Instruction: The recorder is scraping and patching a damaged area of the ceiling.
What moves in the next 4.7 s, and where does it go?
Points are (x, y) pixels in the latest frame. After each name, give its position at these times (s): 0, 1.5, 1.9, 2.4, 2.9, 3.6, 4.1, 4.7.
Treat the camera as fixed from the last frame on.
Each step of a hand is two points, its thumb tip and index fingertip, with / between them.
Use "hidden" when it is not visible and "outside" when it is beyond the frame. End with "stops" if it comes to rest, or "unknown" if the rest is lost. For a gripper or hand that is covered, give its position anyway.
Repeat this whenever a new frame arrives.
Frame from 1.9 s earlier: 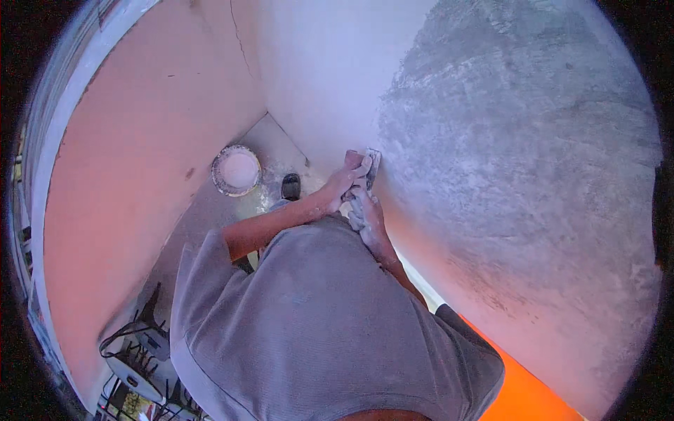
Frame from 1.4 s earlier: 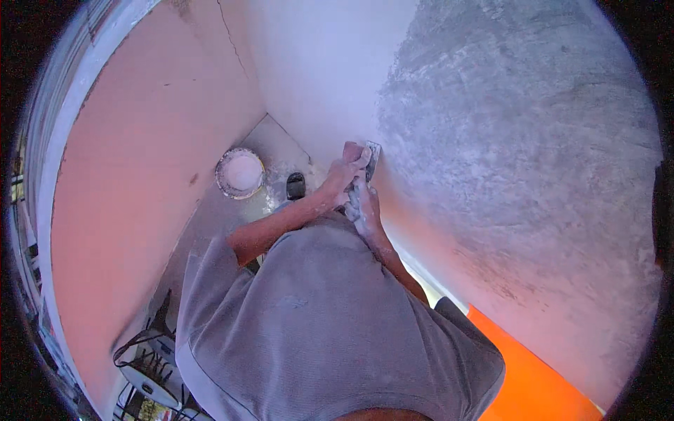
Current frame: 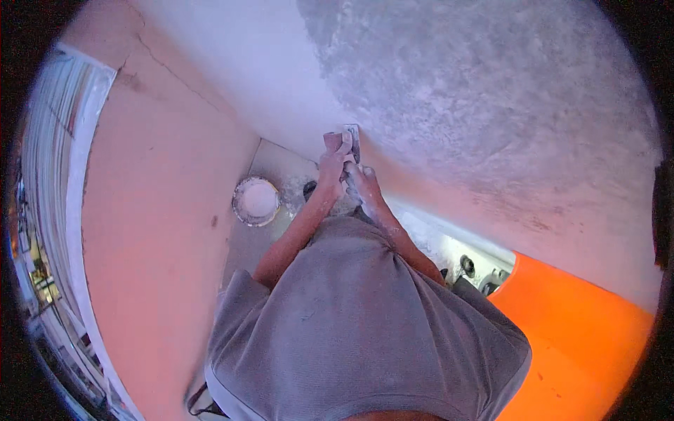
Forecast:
metal putty knife: (353, 156) (410, 254) (414, 251) (415, 245) (438, 210) (432, 193) (442, 193) (446, 193)
rolled reddish sandpaper: (333, 142) (406, 234) (403, 229) (406, 226) (436, 193) (438, 178) (447, 176) (447, 173)
left hand: (348, 141)/(347, 147) (421, 242)/(411, 238) (416, 237)/(405, 237) (420, 233)/(411, 229) (453, 198)/(442, 198) (445, 188)/(429, 181) (447, 187)/(438, 184) (453, 185)/(438, 180)
right hand: (347, 161)/(343, 176) (396, 263)/(390, 265) (410, 267)/(398, 273) (412, 257)/(400, 259) (435, 213)/(418, 213) (431, 199)/(413, 190) (444, 198)/(427, 185) (451, 197)/(424, 197)

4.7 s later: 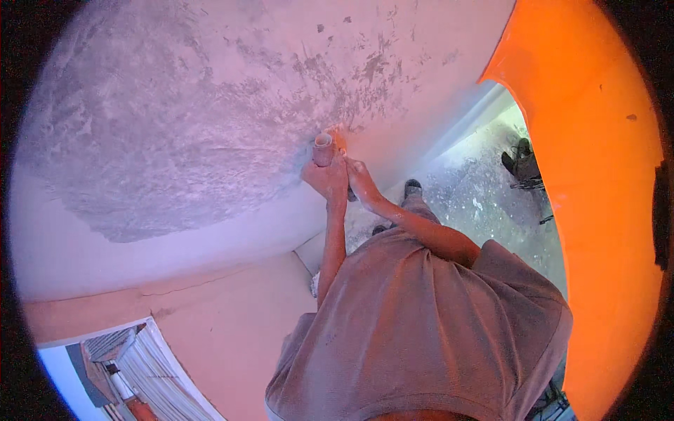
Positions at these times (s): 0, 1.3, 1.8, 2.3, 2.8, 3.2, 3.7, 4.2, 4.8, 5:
metal putty knife: (343, 156) (338, 146) (336, 142) (359, 166) (366, 154) (344, 185) (368, 185) (380, 192) (372, 195) (367, 194)
rolled reddish sandpaper: (323, 148) (311, 149) (307, 146) (285, 176) (268, 202) (310, 198) (302, 202) (271, 206) (319, 202) (311, 199)
left hand: (336, 146)/(330, 158) (322, 128)/(323, 141) (322, 128)/(325, 145) (298, 163)/(295, 164) (282, 187)/(284, 192) (320, 187)/(310, 200) (308, 190)/(301, 203) (289, 189)/(287, 208) (345, 198)/(337, 195) (339, 193)/(331, 189)
right hand: (345, 154)/(339, 178) (339, 148)/(343, 174) (339, 144)/(343, 168) (370, 168)/(368, 189) (375, 154)/(381, 158) (356, 186)/(359, 187) (379, 184)/(383, 188) (391, 195)/(397, 192) (383, 197)/(386, 187) (381, 198)/(386, 191)

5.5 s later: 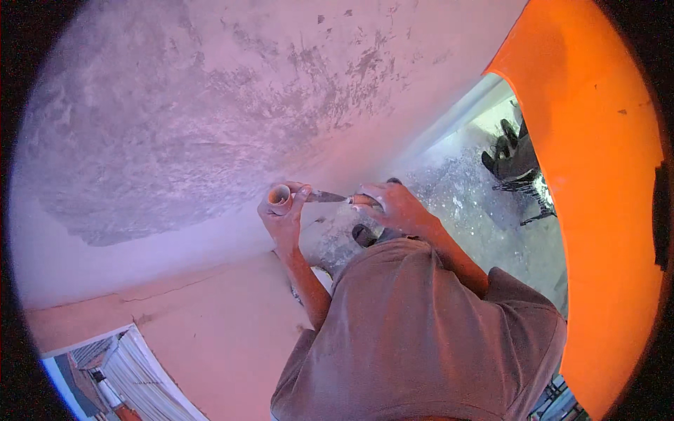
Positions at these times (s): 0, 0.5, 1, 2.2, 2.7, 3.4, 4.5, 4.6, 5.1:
metal putty knife: (339, 199) (357, 186) (382, 141) (384, 131) (372, 133) (379, 131) (383, 122) (382, 127) (405, 83)
rolled reddish sandpaper: (279, 197) (311, 177) (342, 150) (356, 130) (352, 128) (358, 130) (347, 124) (344, 122) (345, 115)
left hand: (307, 187)/(301, 188) (330, 171)/(332, 171) (360, 144)/(358, 141) (369, 119)/(370, 126) (365, 117)/(362, 124) (368, 117)/(366, 125) (362, 111)/(358, 115) (364, 114)/(359, 114) (364, 104)/(355, 94)
right hand: (362, 208)/(362, 193) (375, 195)/(375, 187) (388, 161)/(383, 164) (389, 143)/(388, 148) (374, 148)/(363, 156) (385, 145)/(378, 145) (394, 128)/(390, 142) (397, 129)/(391, 144) (415, 92)/(408, 104)

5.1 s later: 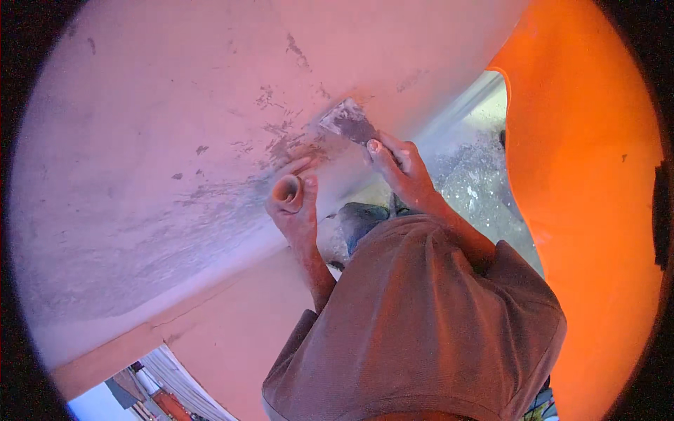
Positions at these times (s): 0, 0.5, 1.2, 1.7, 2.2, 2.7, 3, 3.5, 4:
metal putty knife: (361, 131) (332, 177) (335, 168) (322, 162) (322, 160) (332, 166) (327, 161) (325, 161) (291, 164)
rolled reddish sandpaper: (288, 193) (290, 191) (298, 185) (288, 183) (288, 182) (299, 184) (293, 182) (292, 182) (255, 196)
left hand: (309, 174)/(298, 160) (314, 172)/(313, 178) (317, 164)/(316, 172) (305, 158)/(306, 168) (305, 158)/(303, 162) (316, 160)/(316, 168) (311, 158)/(308, 165) (310, 160)/(305, 165) (270, 163)/(277, 177)
right hand: (371, 145)/(368, 157) (342, 184)/(348, 204) (342, 174)/(361, 200) (326, 166)/(344, 190) (327, 164)/(343, 189) (333, 170)/(350, 195) (330, 168)/(348, 194) (330, 168)/(347, 192) (304, 174)/(320, 187)

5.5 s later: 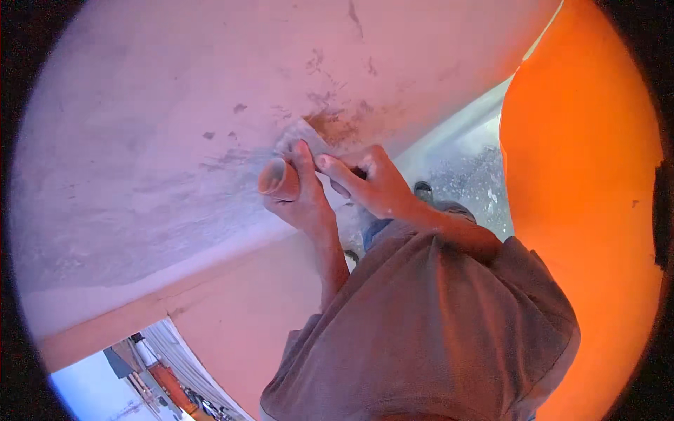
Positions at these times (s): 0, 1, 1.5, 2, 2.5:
metal putty knife: (319, 153) (320, 159) (326, 157) (316, 159) (321, 168)
rolled reddish sandpaper: (278, 179) (285, 182) (290, 184) (274, 185) (286, 192)
right hand: (325, 161)/(348, 190) (324, 165)/(348, 187) (326, 169)/(343, 197) (318, 171)/(343, 195) (322, 178)/(340, 199)

